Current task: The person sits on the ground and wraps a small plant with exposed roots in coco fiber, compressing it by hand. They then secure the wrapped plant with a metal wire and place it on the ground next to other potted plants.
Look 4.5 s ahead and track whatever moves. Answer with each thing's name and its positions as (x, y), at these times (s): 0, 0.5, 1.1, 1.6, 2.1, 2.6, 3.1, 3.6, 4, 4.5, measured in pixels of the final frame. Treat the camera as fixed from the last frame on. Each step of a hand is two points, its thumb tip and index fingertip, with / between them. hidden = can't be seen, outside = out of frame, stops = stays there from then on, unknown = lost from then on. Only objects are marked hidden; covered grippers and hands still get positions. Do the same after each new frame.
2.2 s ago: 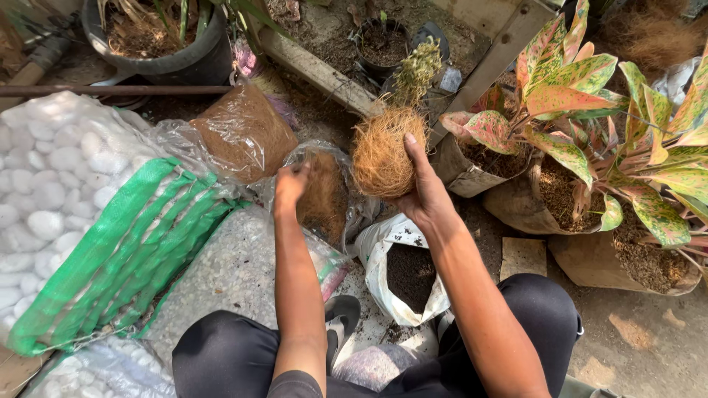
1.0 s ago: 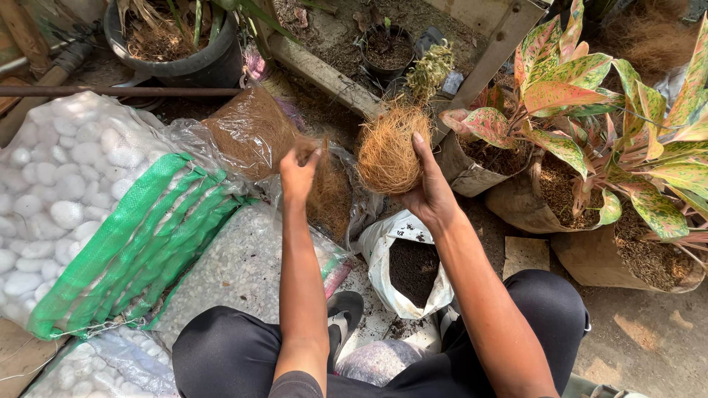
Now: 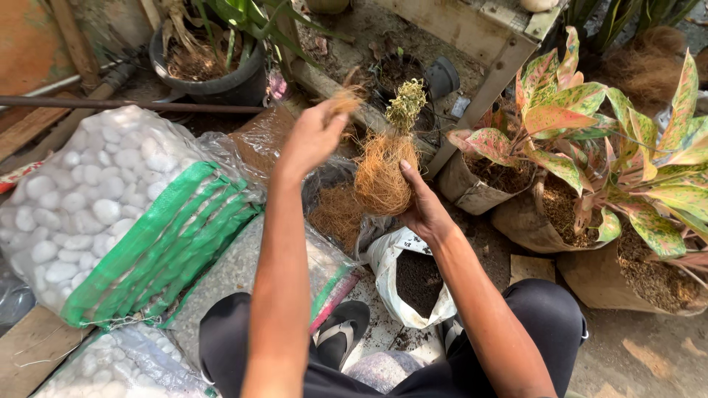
small plant in coco fiber ball: (386, 171) (377, 188) (385, 186) (384, 179) (386, 180) (378, 187) (375, 192) (375, 189) (383, 175) (373, 182)
left hand: (347, 118)/(354, 101) (357, 161)/(363, 139) (392, 182)/(388, 162) (371, 182)/(352, 144) (405, 192)/(386, 154) (391, 174)/(370, 151) (386, 168)/(386, 162) (372, 158)/(363, 138) (407, 197)/(400, 159) (322, 143)/(330, 118)
right hand: (406, 165)/(388, 162) (396, 177)/(375, 174) (404, 173)/(383, 168) (399, 175)/(383, 169) (395, 181)/(378, 164) (388, 184)/(378, 169) (383, 189)/(372, 178) (386, 185)/(373, 174) (400, 171)/(380, 166) (392, 177)/(368, 169)

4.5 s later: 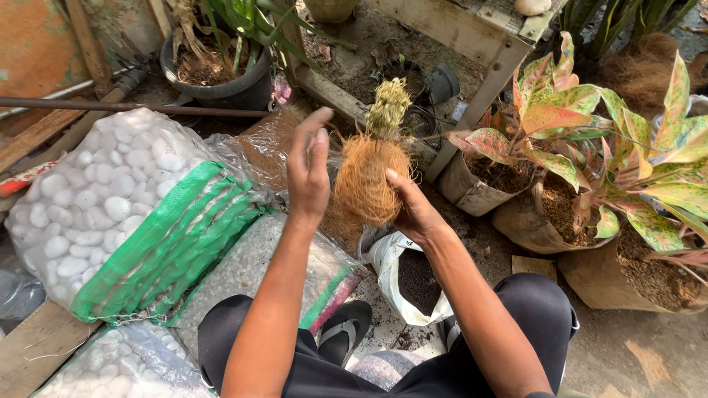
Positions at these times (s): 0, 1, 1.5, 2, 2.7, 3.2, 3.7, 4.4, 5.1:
small plant in coco fiber ball: (372, 177) (377, 178) (384, 172) (363, 181) (340, 170) (345, 178) (354, 186) (367, 187) (369, 190)
left hand: (322, 136)/(330, 115) (357, 167)/(342, 131) (387, 172)/(369, 143) (370, 188)/(348, 152) (333, 169)/(320, 147) (349, 177)/(343, 155) (359, 180)/(343, 161) (364, 166)/(355, 163) (368, 170)/(376, 162)
right hand: (390, 171)/(367, 166) (388, 176)/(375, 170) (392, 169)/(382, 171) (385, 176)/(376, 176) (368, 210)/(369, 163) (375, 172)/(362, 142) (373, 165)/(355, 157) (386, 162)/(364, 161) (391, 156)/(361, 163)

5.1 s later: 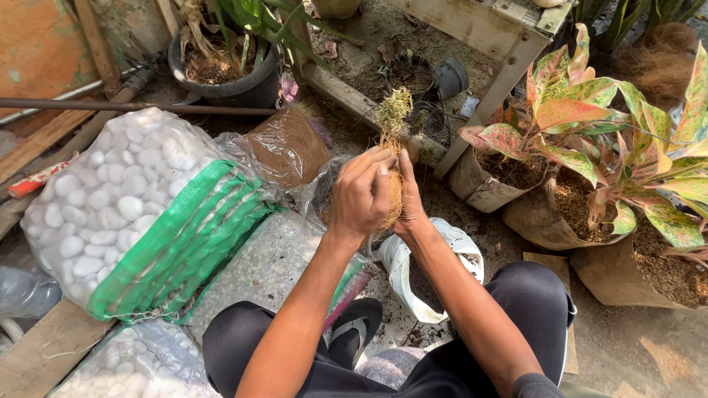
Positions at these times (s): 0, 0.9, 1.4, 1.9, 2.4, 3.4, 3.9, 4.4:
small plant in coco fiber ball: (384, 185) (379, 178) (366, 181) (364, 182) (368, 180) (383, 173) (387, 175) (380, 185)
left hand: (384, 164)/(391, 156) (332, 175)/(367, 166) (333, 171)/(360, 152) (334, 172)/(364, 154) (337, 170)/(364, 155) (332, 170)/(318, 131) (383, 182)/(380, 148) (351, 159)/(374, 151)
right hand: (406, 150)/(375, 158) (393, 162)/(399, 143) (370, 175)/(371, 151) (393, 148)/(366, 153) (398, 153)/(393, 146) (414, 154)/(385, 161) (411, 156)/(385, 156) (399, 156)/(375, 168)

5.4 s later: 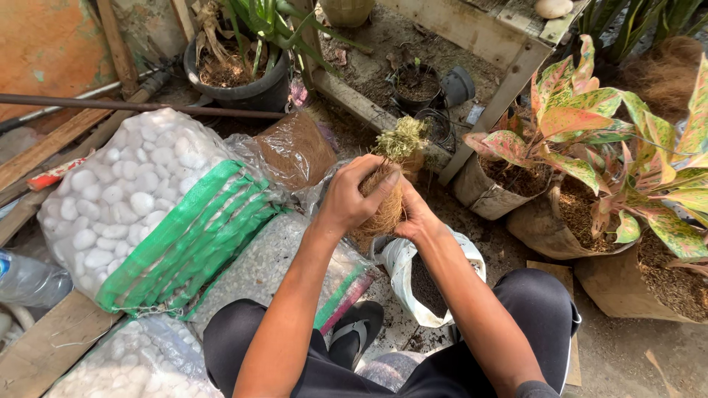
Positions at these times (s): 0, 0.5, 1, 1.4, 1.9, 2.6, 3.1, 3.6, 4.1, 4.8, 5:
small plant in coco fiber ball: (377, 196) (376, 195) (380, 184) (381, 177) (387, 177) (393, 173) (374, 186) (375, 179) (361, 186) (368, 194) (364, 192)
left hand: (392, 178)/(383, 167) (388, 177)/(383, 162) (384, 169)/(358, 130) (398, 173)/(395, 138) (398, 177)/(397, 158) (395, 186)/(373, 144) (380, 160)/(359, 164) (323, 183)/(318, 145) (325, 180)/(349, 167) (337, 176)/(368, 166) (345, 176)/(371, 164)
right hand: (395, 164)/(378, 175) (396, 157)/(371, 166) (397, 159)/(376, 164) (396, 158)/(376, 159) (404, 151)/(383, 154) (407, 155)/(384, 154) (383, 170)/(367, 172) (401, 159)/(376, 158) (369, 181)/(372, 165) (447, 169)/(404, 124) (391, 208)/(380, 143)

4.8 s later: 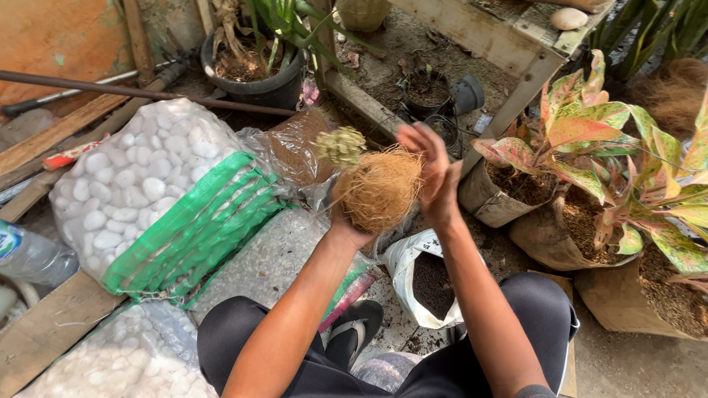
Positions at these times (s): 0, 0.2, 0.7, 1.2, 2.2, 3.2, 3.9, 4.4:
small plant in coco fiber ball: (376, 188) (373, 184) (369, 187) (353, 182) (367, 167) (369, 160) (367, 162) (366, 155)
left hand: (346, 168)/(378, 160) (354, 170)/(380, 159) (359, 166)/(382, 157) (336, 169)/(365, 157) (330, 162)/(359, 151) (330, 172)/(358, 162) (338, 169)/(361, 162) (341, 172)/(357, 164)
right hand: (458, 163)/(417, 120) (402, 197)/(392, 137) (376, 184)/(379, 154) (365, 224)/(363, 176) (385, 197)/(412, 172) (352, 229)/(358, 175) (357, 248)/(341, 212) (353, 221)/(352, 175)

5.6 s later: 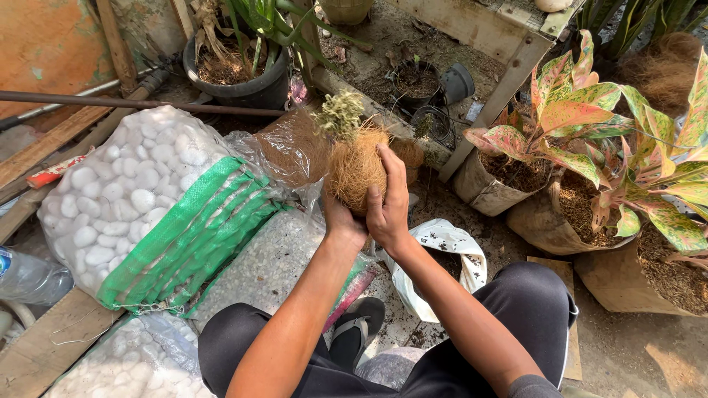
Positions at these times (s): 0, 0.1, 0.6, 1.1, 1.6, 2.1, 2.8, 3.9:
small plant in coco fiber ball: (357, 167) (357, 169) (382, 157) (381, 160) (374, 168) (373, 172) (378, 174) (373, 184)
left hand: (334, 167)/(356, 158) (335, 167)/(356, 158) (336, 166)/(351, 157) (356, 154)/(343, 132) (364, 151)/(373, 132) (338, 141)/(371, 134) (346, 153)/(367, 140) (371, 151)/(376, 149)
right hand: (371, 184)/(383, 147) (366, 187)/(382, 147) (390, 162)/(397, 140) (406, 151)/(385, 145) (396, 157)/(372, 152) (398, 156)/(369, 152) (401, 156)/(375, 150) (390, 155)/(370, 155)

